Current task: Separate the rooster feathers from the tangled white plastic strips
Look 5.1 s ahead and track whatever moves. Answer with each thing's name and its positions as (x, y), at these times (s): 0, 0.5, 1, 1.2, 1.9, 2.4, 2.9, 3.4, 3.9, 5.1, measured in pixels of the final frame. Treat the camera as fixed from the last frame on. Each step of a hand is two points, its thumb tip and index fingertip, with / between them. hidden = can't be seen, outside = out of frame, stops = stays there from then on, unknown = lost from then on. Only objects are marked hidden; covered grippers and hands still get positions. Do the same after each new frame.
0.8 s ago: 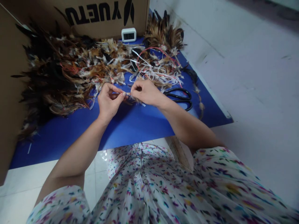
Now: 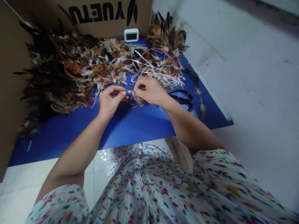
bunch of brown rooster feathers: (135, 98) (134, 99) (133, 100) (132, 100) (116, 76) (132, 83) (123, 76) (123, 69) (123, 77) (85, 62)
left hand: (126, 92)/(124, 91) (127, 87)/(122, 90) (127, 87)/(123, 88) (131, 93)/(126, 91) (114, 80)/(112, 89) (126, 86)/(123, 93) (109, 79)/(109, 80) (112, 74)/(111, 75) (125, 87)/(118, 91) (91, 73)/(88, 80)
right hand: (136, 91)/(136, 93) (135, 92)/(135, 94) (134, 93)/(133, 95) (133, 93)/(133, 95) (132, 86)/(132, 84) (126, 86)/(130, 91) (132, 80)/(132, 82) (133, 78)/(131, 77) (124, 94)/(127, 94) (127, 97)/(129, 95)

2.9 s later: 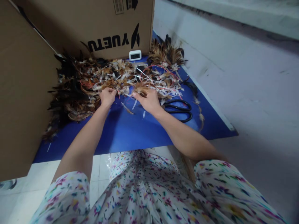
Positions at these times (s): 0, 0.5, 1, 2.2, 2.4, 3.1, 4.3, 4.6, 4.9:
bunch of brown rooster feathers: (126, 90) (126, 84) (125, 92) (96, 82) (88, 81) (78, 80) (82, 81) stops
left hand: (115, 92)/(115, 93) (118, 88)/(117, 89) (126, 100)/(121, 102) (100, 89)/(98, 95) (93, 87)/(93, 93) (84, 86)/(85, 93) (88, 87)/(88, 94) stops
right hand: (133, 93)/(133, 95) (133, 92)/(133, 91) (126, 105)/(129, 105) (130, 107)/(131, 106) (129, 113)/(131, 111) (113, 98)/(112, 90) (143, 79)/(136, 79) (117, 83)/(112, 85) (114, 87)/(114, 89)

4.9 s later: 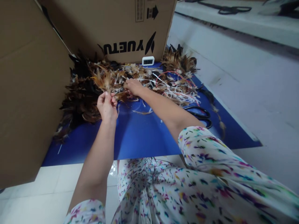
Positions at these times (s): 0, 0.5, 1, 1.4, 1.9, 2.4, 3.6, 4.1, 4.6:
bunch of brown rooster feathers: (104, 81) (106, 82) (108, 84) (85, 116) (90, 129) stops
small tuft of golden-brown feathers: (125, 90) (133, 79) (150, 88) (150, 88) (150, 89) (149, 90) (146, 91) (145, 95) (140, 96)
pink-red plastic strip: hidden (135, 93) (148, 102) (147, 103) (147, 105) (147, 105) (147, 104) (148, 107) (150, 105)
left hand: (108, 88)/(108, 94) (110, 88)/(108, 94) (109, 96)/(104, 98) (86, 130)/(80, 128) (83, 136)/(80, 134) unknown
right hand: (127, 89)/(127, 91) (139, 81)/(139, 80) (158, 93)/(159, 91) (158, 93)/(160, 91) (156, 94)/(158, 93) (155, 95)/(158, 94) (155, 96)/(156, 94) (152, 101)/(152, 98) (157, 96)/(156, 95)

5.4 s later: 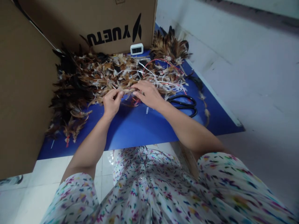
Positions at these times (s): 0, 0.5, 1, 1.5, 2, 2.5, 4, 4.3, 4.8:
small tuft of golden-brown feathers: (126, 90) (123, 84) (108, 84) (101, 84) (96, 83) (90, 79) (100, 79) (105, 80) (115, 84)
pink-red plastic strip: (135, 100) (134, 99) (133, 102) (132, 101) (133, 96) (132, 98) (221, 71) (189, 92) (177, 98)
left hand: (123, 91)/(123, 95) (123, 88)/(121, 90) (118, 86)/(115, 94) (110, 86)/(108, 92) (102, 86)/(101, 90) (97, 83)/(98, 88) (109, 87)/(106, 88) (113, 88)/(110, 89) (125, 90)/(119, 94)
right hand: (134, 92)/(130, 90) (132, 88)/(134, 95) (131, 101)/(131, 99) (137, 94)/(136, 97) (139, 79)/(142, 85) (136, 103)/(132, 98) (231, 63)/(231, 71) (199, 88)/(196, 86) (140, 100)/(137, 85)

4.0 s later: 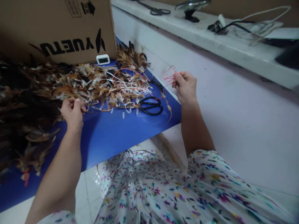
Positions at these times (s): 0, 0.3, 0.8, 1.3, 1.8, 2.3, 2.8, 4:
small tuft of golden-brown feathers: (65, 93) (73, 93) (85, 96) (89, 96) (81, 94) (84, 93) (91, 96) (94, 95)
pink-red plastic strip: (170, 77) (154, 95) (147, 100) stops
left hand: (78, 100)/(76, 101) (84, 100)/(81, 102) (97, 100)/(92, 105) (100, 102)/(94, 106) (93, 100)/(90, 107) (95, 102)/(92, 109) (99, 103)/(96, 108) (103, 103)/(98, 107)
right hand: (173, 72)/(175, 77) (160, 91)/(158, 90) (114, 108)/(108, 94) (108, 103)/(109, 107) (105, 105)/(107, 109) (109, 99)/(109, 106) (106, 116)/(108, 118) (111, 114)/(107, 114)

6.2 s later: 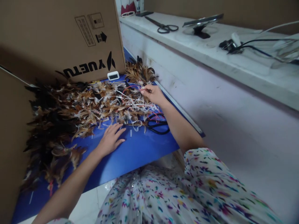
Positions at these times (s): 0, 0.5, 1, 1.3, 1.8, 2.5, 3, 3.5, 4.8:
tangled white plastic strips: (139, 105) (135, 106) (133, 108) (133, 108) (133, 108) (133, 115) (133, 119) (135, 114) (131, 115)
single brown rooster feather: hidden hidden hidden hidden (131, 115) (131, 121) (128, 124) (121, 124) (71, 157)
left hand: (124, 139)/(125, 130) (116, 111)/(116, 110) (129, 110)/(131, 111) (125, 111)/(125, 105) (129, 112)/(129, 113) (129, 118)/(127, 120) (126, 122)/(125, 122) (116, 131)/(116, 131) (71, 160)/(68, 161)
right hand: (141, 92)/(140, 93) (139, 102)/(143, 106) (134, 107)/(137, 112) (136, 107)/(138, 106) (134, 112)/(132, 112) (132, 116)/(131, 117) (132, 119)/(130, 121) (131, 119)/(129, 120) (131, 113)/(135, 116)

